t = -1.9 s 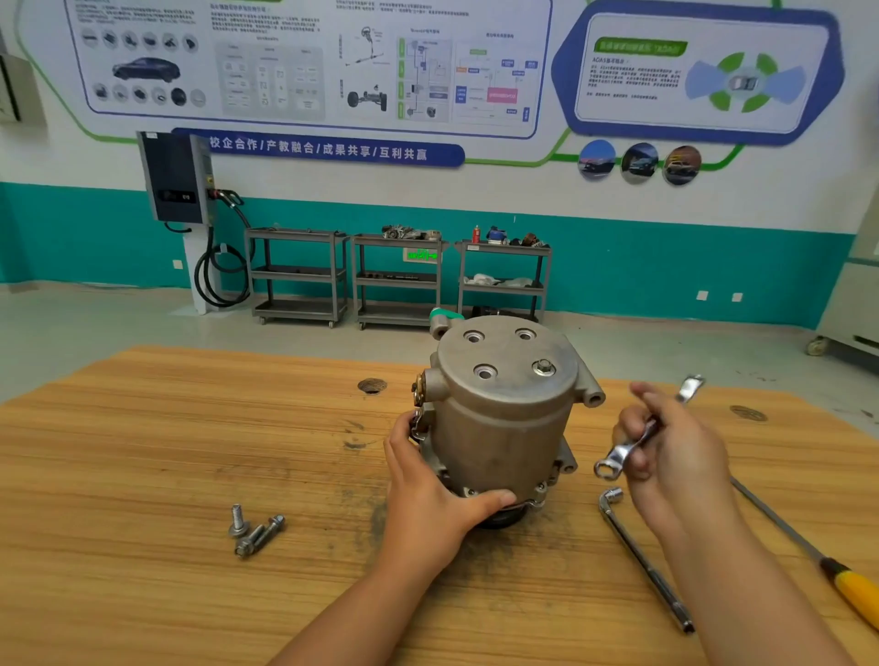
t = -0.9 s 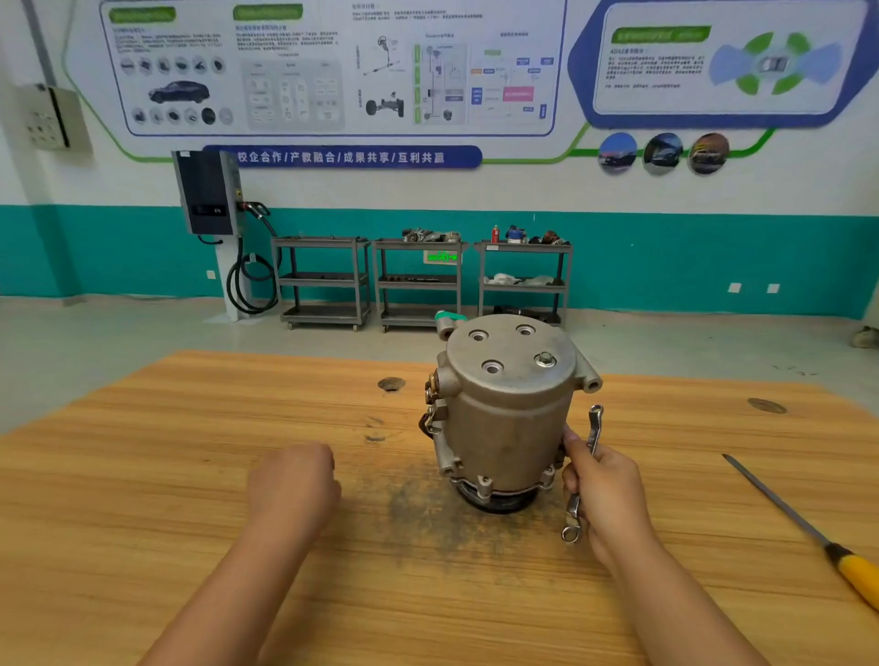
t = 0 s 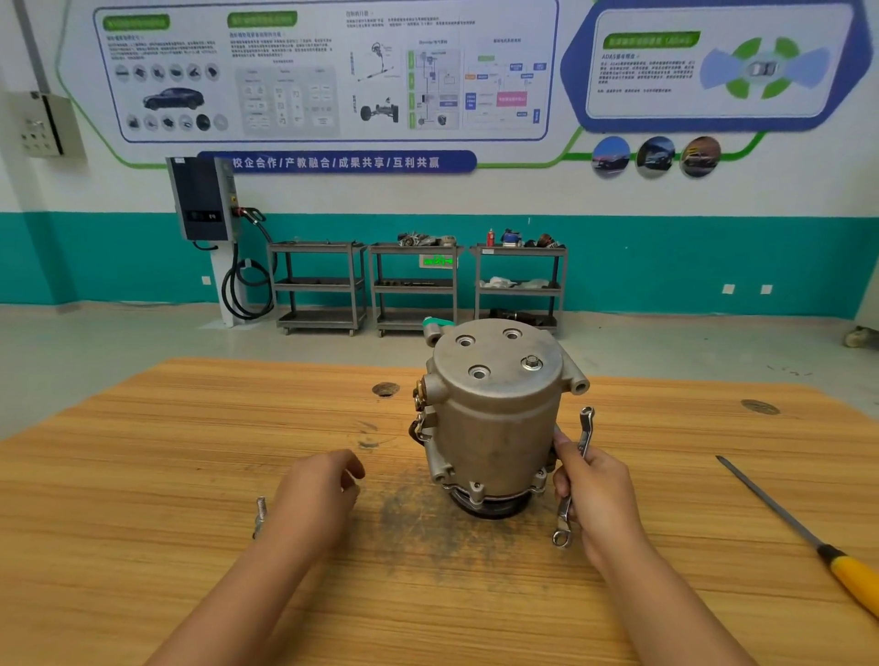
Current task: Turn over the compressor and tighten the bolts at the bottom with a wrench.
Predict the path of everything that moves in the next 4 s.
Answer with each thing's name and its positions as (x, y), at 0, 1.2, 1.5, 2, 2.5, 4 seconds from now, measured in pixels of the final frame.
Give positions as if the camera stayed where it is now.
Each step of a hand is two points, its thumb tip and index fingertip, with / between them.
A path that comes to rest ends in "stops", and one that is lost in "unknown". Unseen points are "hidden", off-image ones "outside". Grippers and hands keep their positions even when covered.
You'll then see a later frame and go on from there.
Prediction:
chrome double-ended ring wrench: (575, 477) (572, 476) (571, 476) (571, 476) (572, 477) (581, 373)
left hand: (353, 476)/(364, 467) (479, 340)/(490, 327) (474, 345)/(481, 336) (477, 358)/(486, 340) (502, 438)/(419, 358) (506, 466)/(447, 397)
right hand: (557, 433)/(551, 463) (555, 432)/(545, 463) (556, 432)/(543, 458) (555, 431)/(549, 465) (556, 428)/(543, 456) (566, 354)/(552, 359)

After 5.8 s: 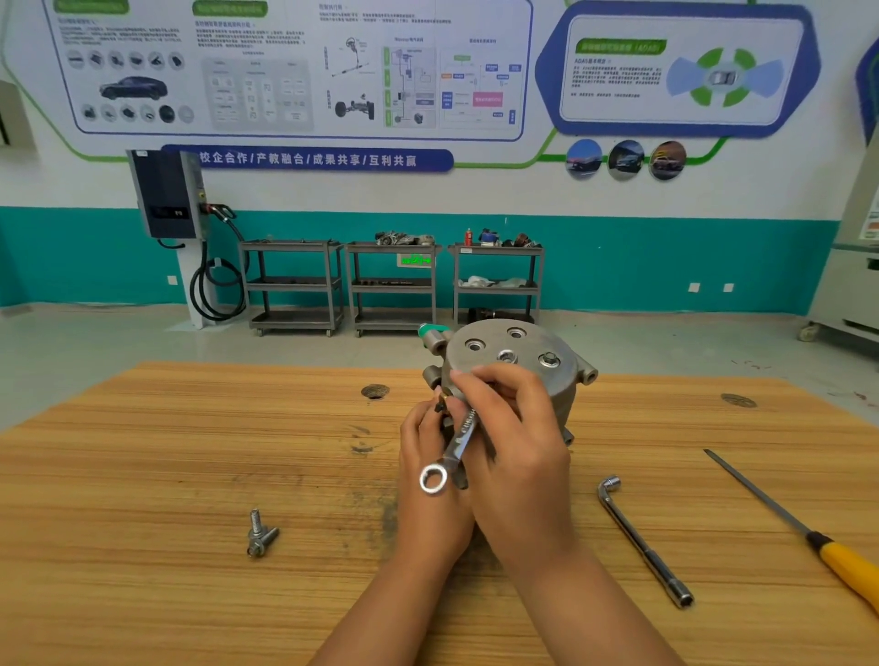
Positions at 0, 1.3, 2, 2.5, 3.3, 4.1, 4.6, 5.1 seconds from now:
chrome double-ended ring wrench: (467, 426) (600, 358) (573, 430) (487, 433) (606, 357) (564, 427) (440, 410) (469, 391)
left hand: (469, 458)/(449, 402) (516, 468)/(447, 393) (517, 471)/(452, 395) (495, 474)/(466, 409) (515, 469)/(446, 392) (514, 467)/(443, 398) unknown
right hand: (463, 402)/(462, 363) (579, 341)/(587, 348) (544, 382)/(558, 396) (468, 386)/(474, 382) (585, 327)/(574, 313) (525, 405)/(545, 379) (435, 405)/(436, 369) (455, 365)/(442, 342)

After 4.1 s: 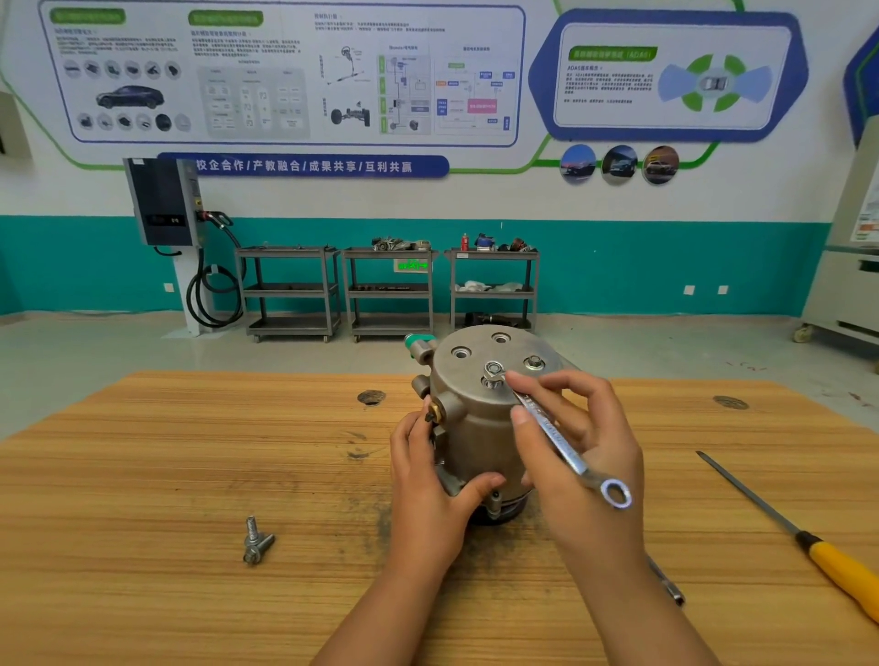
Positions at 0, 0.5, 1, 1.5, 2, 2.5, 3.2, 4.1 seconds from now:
chrome double-ended ring wrench: (552, 431) (432, 415) (459, 397) (623, 355) (587, 336) (581, 327) (607, 396) (457, 386)
steel hex bolt: (493, 373) (494, 373) (508, 375) (521, 376) (519, 366) (529, 369) (521, 366) (524, 359)
right hand: (514, 410)/(533, 384) (426, 411)/(427, 376) (445, 371)/(433, 349) (641, 338)/(628, 335) (604, 313)/(587, 321) (592, 305)/(577, 309) (612, 376)/(585, 371) (458, 388)/(453, 353)

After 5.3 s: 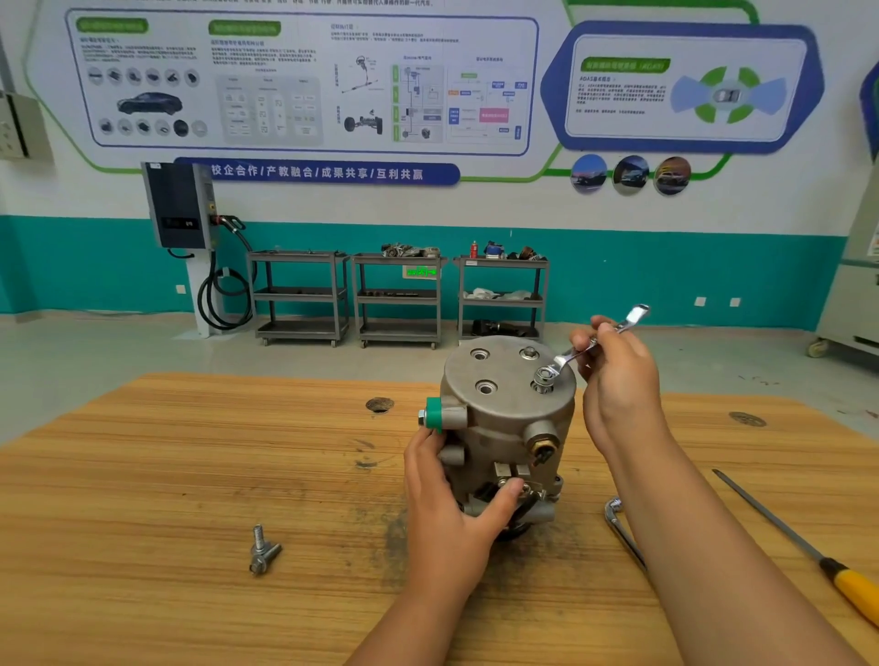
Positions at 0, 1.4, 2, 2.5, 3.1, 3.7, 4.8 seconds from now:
chrome double-ended ring wrench: (593, 343) (510, 343) (628, 317) (592, 345) (638, 406) (476, 407) (598, 344)
left hand: (521, 490)/(464, 427) (532, 479)/(466, 422) (524, 488)/(471, 428) (525, 487)/(472, 430) (520, 486)/(465, 429) (502, 473)/(466, 423) (524, 489)/(468, 433)
right hand: (602, 327)/(590, 322) (484, 317)/(458, 333) (647, 282)/(618, 298) (605, 313)/(590, 321) (639, 388)/(612, 384) (466, 408)/(466, 384) (611, 321)/(596, 326)

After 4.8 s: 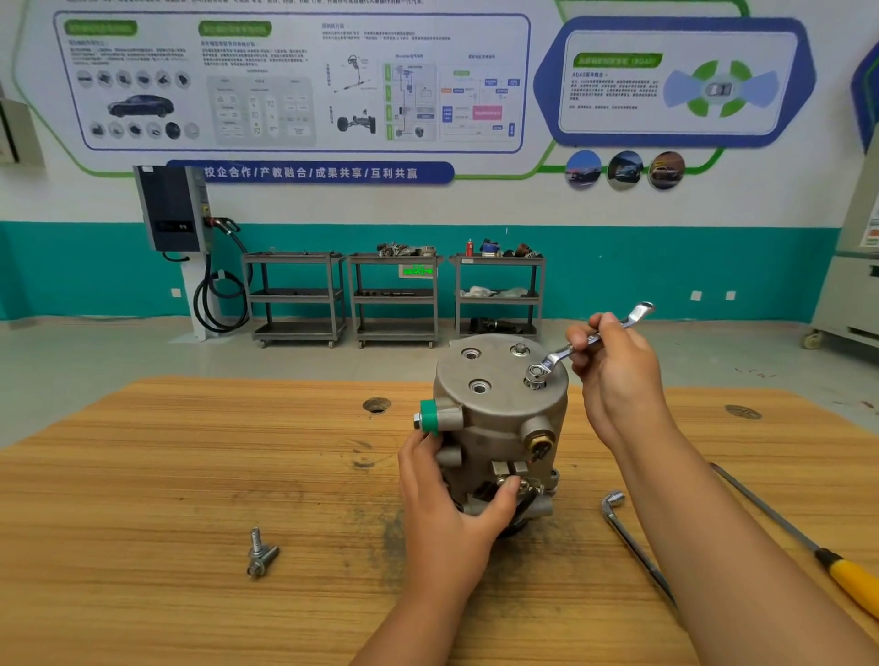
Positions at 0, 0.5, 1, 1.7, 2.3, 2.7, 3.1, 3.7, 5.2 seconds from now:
chrome double-ended ring wrench: (591, 341) (626, 395) (492, 426) (616, 323) (590, 340) (626, 389) (569, 438) (472, 403) (578, 328)
right hand: (604, 317)/(588, 322) (636, 380)/(610, 378) (478, 416)/(478, 387) (633, 303)/(616, 293) (599, 323)/(592, 321) (657, 371)/(621, 378) (543, 421)/(527, 391) (457, 396)/(454, 383) (589, 298)/(576, 290)

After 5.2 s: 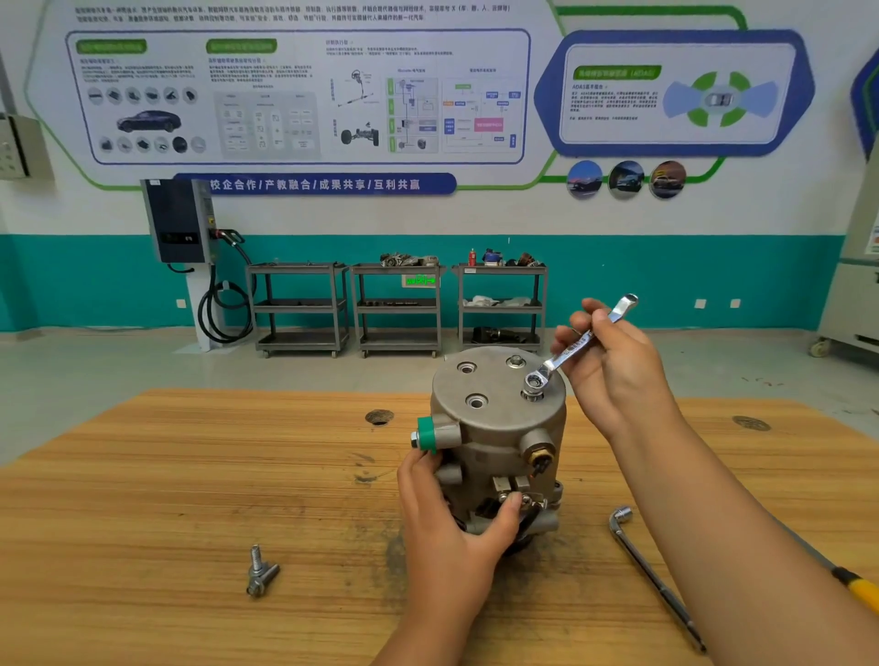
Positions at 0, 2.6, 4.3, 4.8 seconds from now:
chrome double-ended ring wrench: (582, 341) (579, 330) (528, 452) hidden
left hand: (525, 508)/(463, 448) (537, 508)/(471, 442) (508, 493)/(460, 442) (476, 493)/(435, 442)
right hand: (593, 310)/(580, 302) (615, 299)/(555, 326) (483, 452)/(479, 436) unknown

